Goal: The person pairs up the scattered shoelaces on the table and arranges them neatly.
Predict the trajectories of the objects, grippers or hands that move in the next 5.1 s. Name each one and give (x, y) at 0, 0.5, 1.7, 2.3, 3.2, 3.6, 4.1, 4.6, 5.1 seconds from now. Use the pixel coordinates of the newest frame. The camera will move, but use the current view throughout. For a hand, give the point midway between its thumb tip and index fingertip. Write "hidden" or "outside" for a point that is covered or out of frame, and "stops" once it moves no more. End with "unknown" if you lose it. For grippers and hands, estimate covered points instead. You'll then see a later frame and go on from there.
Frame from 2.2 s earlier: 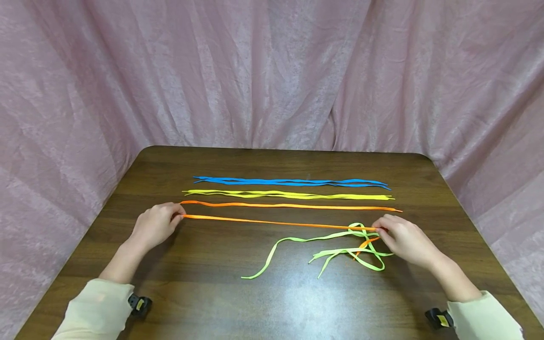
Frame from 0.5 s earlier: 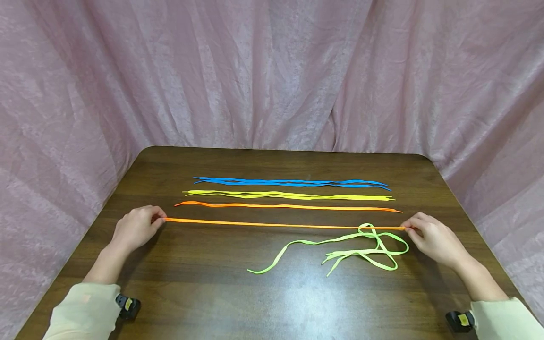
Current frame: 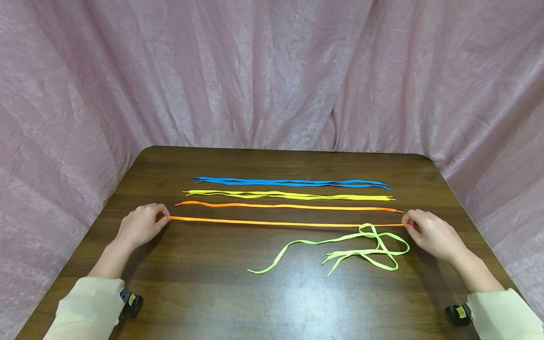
orange shoelace: (287, 224) (289, 215) (291, 209) stops
left hand: (167, 218) (173, 209) (178, 203) (181, 204) (186, 200) (208, 205) (238, 225) (257, 247) (261, 266)
right hand: (402, 226) (401, 217) (397, 211) (396, 212) (393, 211) (381, 209) (364, 214) (350, 223) (336, 231)

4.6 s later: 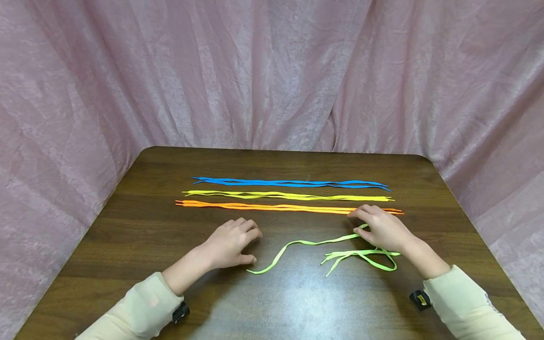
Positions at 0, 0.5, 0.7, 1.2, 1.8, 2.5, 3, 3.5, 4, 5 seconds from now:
light green shoelace: (354, 236) (354, 236) (350, 237) (343, 239) (341, 239) (321, 238) (319, 231) (308, 228) (298, 227) (283, 218)
left hand: (256, 248) (260, 266) (258, 267) (256, 257) (251, 239) (231, 230) (214, 226) (196, 221) (180, 219) (160, 211)
right hand: (349, 223) (335, 232) (333, 234) (325, 237) (312, 243) (322, 240) (342, 236) (361, 234) (376, 234) (400, 227)

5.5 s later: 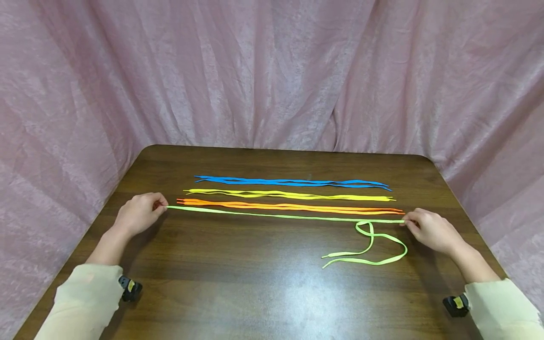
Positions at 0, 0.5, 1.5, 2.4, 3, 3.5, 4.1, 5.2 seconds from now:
left hand: (164, 207) (170, 206) (173, 218) (176, 216) (175, 217) (189, 211) (228, 221) (291, 239)
right hand: (400, 223) (399, 218) (404, 228) (401, 223) (397, 224) (395, 225) (389, 240) (359, 263)

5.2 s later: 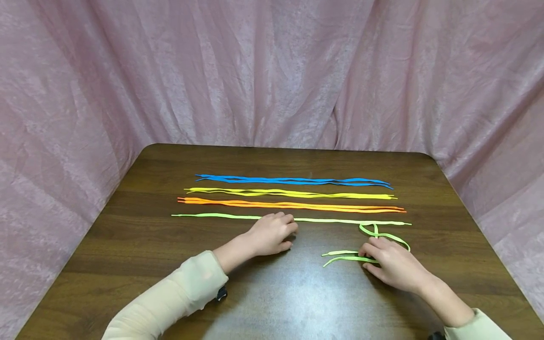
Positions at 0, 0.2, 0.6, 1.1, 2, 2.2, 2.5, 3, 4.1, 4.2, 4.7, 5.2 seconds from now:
light green shoelace: (382, 235) (382, 235) (383, 235) (383, 235) (377, 233) (375, 237) (375, 237) (356, 239) (313, 216) (311, 216) (298, 230) (293, 225)
left hand: (291, 238) (300, 240) (307, 244) (316, 247) (330, 248) (330, 245) (329, 246) (304, 241) (218, 230) (211, 230) (190, 224) (183, 218)
right hand: (360, 262) (350, 261) (342, 260) (347, 256) (374, 232) (378, 231) (380, 229) (386, 225) (403, 228) (404, 228) (402, 229) (397, 228)

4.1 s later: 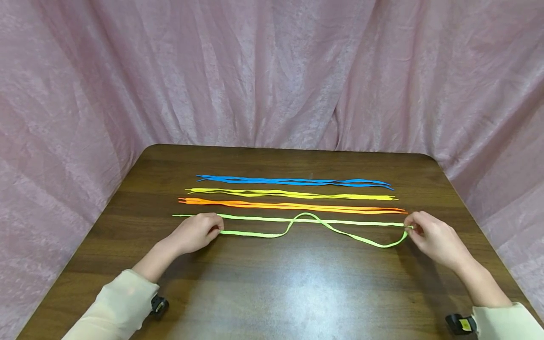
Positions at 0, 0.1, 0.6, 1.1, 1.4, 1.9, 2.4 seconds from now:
light green shoelace: (314, 217) (312, 217) (299, 231) (294, 226) stops
left hand: (218, 231) (212, 231) (191, 225) (184, 218) stops

